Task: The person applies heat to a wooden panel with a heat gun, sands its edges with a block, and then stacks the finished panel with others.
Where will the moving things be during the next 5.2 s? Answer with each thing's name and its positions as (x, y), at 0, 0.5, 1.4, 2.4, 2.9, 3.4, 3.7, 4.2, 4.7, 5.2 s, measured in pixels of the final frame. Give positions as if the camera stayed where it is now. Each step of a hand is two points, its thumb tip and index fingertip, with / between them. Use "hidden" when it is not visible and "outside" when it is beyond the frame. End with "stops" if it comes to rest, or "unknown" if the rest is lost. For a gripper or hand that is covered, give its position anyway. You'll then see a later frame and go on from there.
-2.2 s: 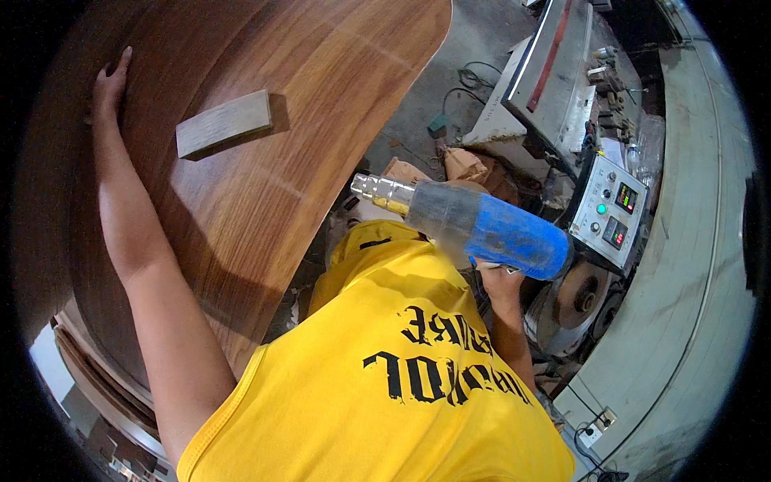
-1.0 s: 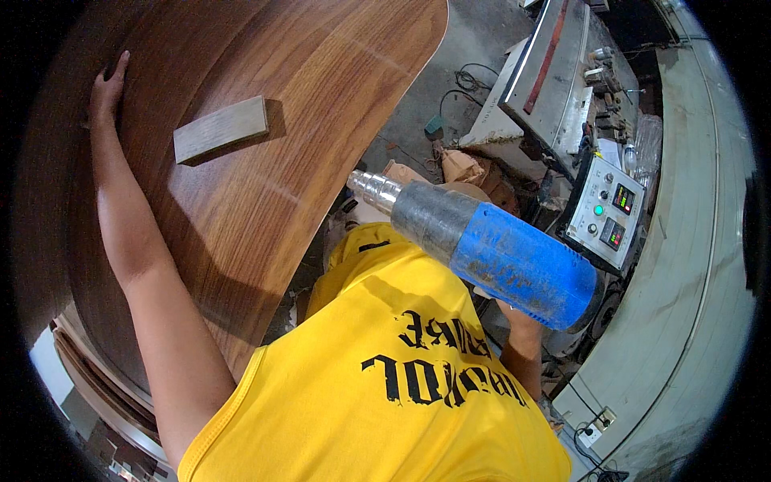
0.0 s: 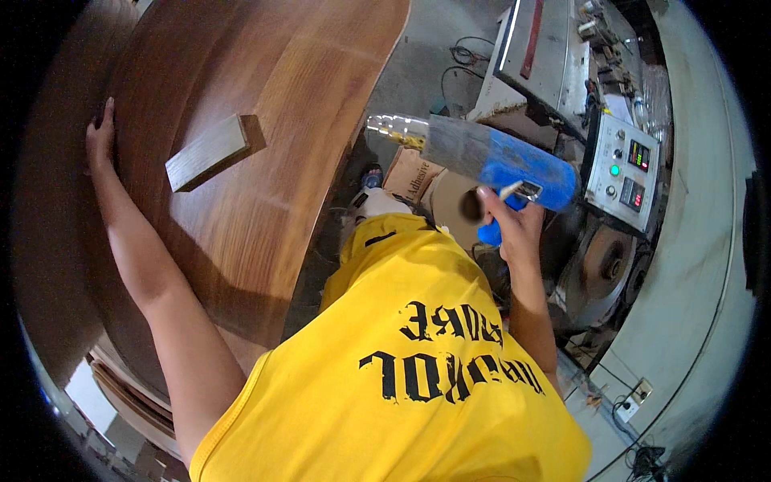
blue and grey heat gun: (484, 160) (480, 158) (466, 190) (491, 177) (471, 205) (472, 204) (468, 182) stops
pale rectangular wooden block: (207, 153) (207, 153) (207, 153) (207, 153) (207, 153) (207, 153) (207, 153) (207, 153) (466, 82) (390, 157)
oval wood-grain panel: (229, 163) (222, 163) (220, 160) (194, 117) (143, 136) (97, 161) (226, 174) (252, 155) (264, 169) (281, 177)
right hand: (480, 190)/(492, 187) (472, 192)/(480, 194) (461, 214)/(471, 205) (465, 203)/(468, 205) (457, 221)/(459, 224) (462, 231)/(469, 235) (504, 165)/(505, 163) (217, 177)/(207, 133) (496, 71)/(464, 61) (391, 110)/(366, 107)

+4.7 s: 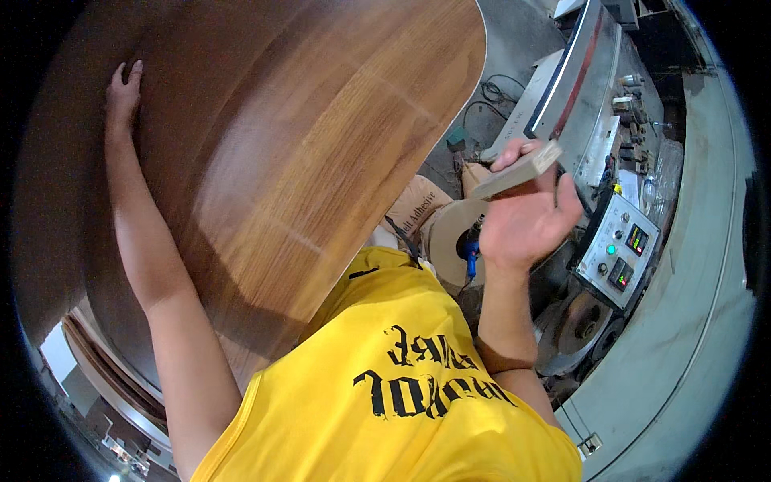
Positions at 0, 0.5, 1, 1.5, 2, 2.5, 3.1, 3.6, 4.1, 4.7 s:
pale rectangular wooden block: (518, 172) (418, 206) (431, 206) (416, 226) (445, 176) (446, 182) (447, 184) (446, 166) (379, 213) (338, 234)
oval wood-grain panel: (277, 169) (292, 180) (294, 185) (297, 183) (292, 184) (300, 189) (302, 188) (296, 175) (232, 173) (217, 135)
left hand: (138, 60)/(122, 64) (141, 67)/(113, 80) (151, 62)/(125, 72) (146, 68)/(130, 70) (144, 71)/(117, 79) (137, 76)/(117, 79) (140, 75)/(120, 79) (146, 67)/(120, 69) (144, 63)/(121, 77) (139, 61)/(127, 74)
right hand: (548, 170)/(522, 149) (430, 160)/(406, 149) (439, 171)/(411, 157) (436, 180)/(406, 166) (455, 133)/(425, 124) (460, 138)/(428, 124) (464, 134)/(435, 122) (469, 124)/(435, 114) (416, 161)/(404, 154) (363, 183)/(374, 170)

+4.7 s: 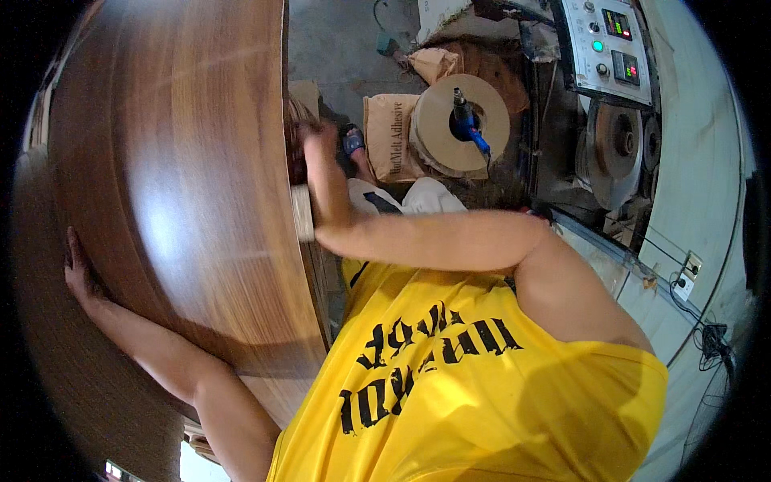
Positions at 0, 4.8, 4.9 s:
pale rectangular wooden block: (302, 212) (356, 300) (352, 306)
right hand: (288, 151)/(292, 130) (333, 246)/(314, 219) (336, 229)/(315, 212)

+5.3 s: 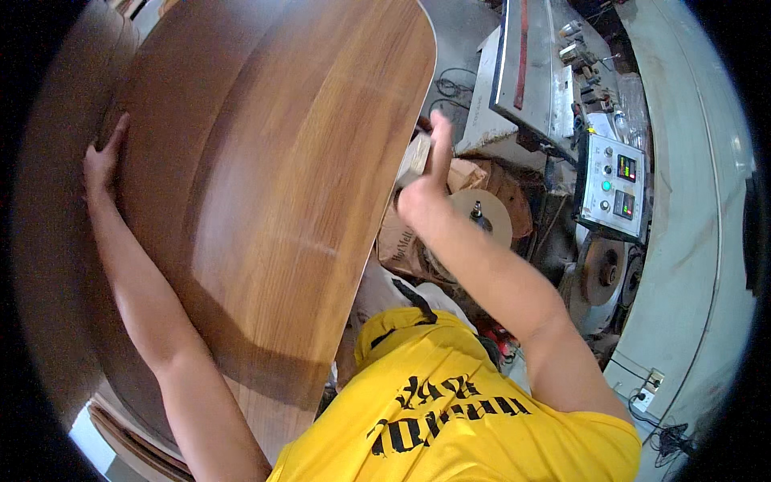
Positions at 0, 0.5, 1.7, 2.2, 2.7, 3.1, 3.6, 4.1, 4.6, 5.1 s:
pale rectangular wooden block: (413, 160) (421, 130) (355, 261) (394, 129) (372, 215) (332, 297) (436, 209) (506, 119) (562, 86) (562, 86)
oval wood-grain panel: (253, 193) (250, 197) (238, 171) (224, 175) (215, 206) (213, 191) (217, 145) (224, 141) (226, 146) (238, 157)
left hand: (126, 123)/(94, 139) (127, 122)/(94, 140) (125, 122)/(102, 137) (118, 127)/(97, 146) (120, 119)/(92, 145) (119, 124)/(94, 142) (113, 131)/(98, 144) (115, 142)/(92, 156) (115, 152)/(88, 173) (121, 144)/(93, 164)
right hand: (438, 111)/(404, 116) (441, 94)/(422, 102) (388, 202)/(378, 198) (420, 94)/(396, 98) (395, 163)/(383, 159) (360, 240)/(353, 227) (450, 179)/(427, 188) (516, 104)/(507, 104) (574, 92)/(571, 94) (563, 93)/(562, 97)

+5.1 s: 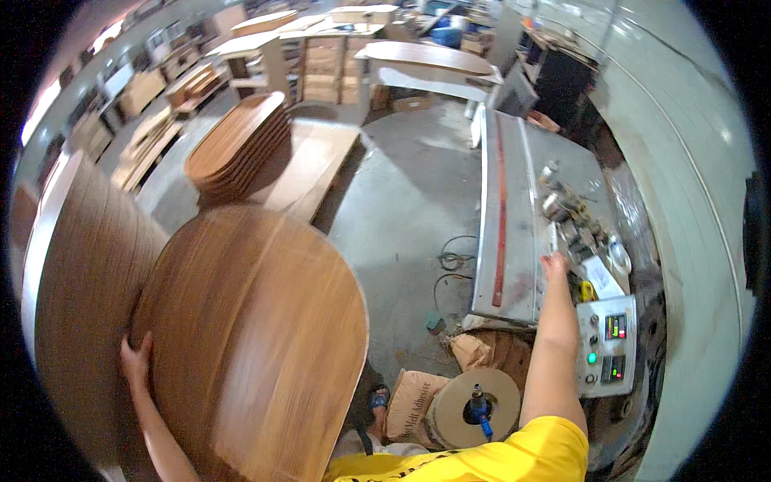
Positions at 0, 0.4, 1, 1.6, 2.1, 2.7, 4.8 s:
oval wood-grain panel: (247, 361) (250, 377) (240, 399) (236, 398) (239, 410) (227, 418) hidden
left hand: (149, 333)/(126, 330) (157, 332)/(131, 332) (157, 323)/(131, 321) (170, 383)/(147, 380) outside outside unknown
right hand: (554, 247)/(555, 250) (423, 227)/(416, 223) (337, 235)/(334, 245) (330, 235)/(325, 242) (319, 242)/(315, 248) (293, 215)/(291, 232) unknown

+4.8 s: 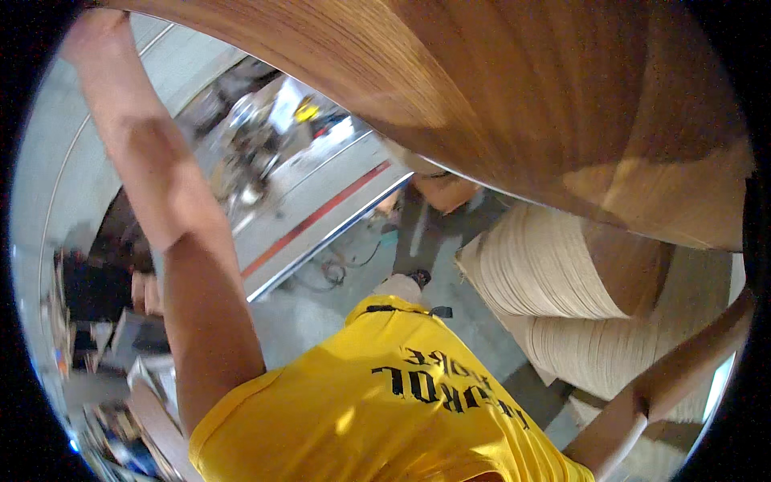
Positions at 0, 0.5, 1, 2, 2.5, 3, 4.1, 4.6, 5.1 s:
blue and grey heat gun: (425, 136) (425, 136) (425, 136) (425, 136) (425, 136) (419, 168) outside outside hidden
oval wood-grain panel: hidden (202, 160) (181, 173) (276, 128) (254, 180) (273, 254) (247, 124) (240, 126) (254, 117)

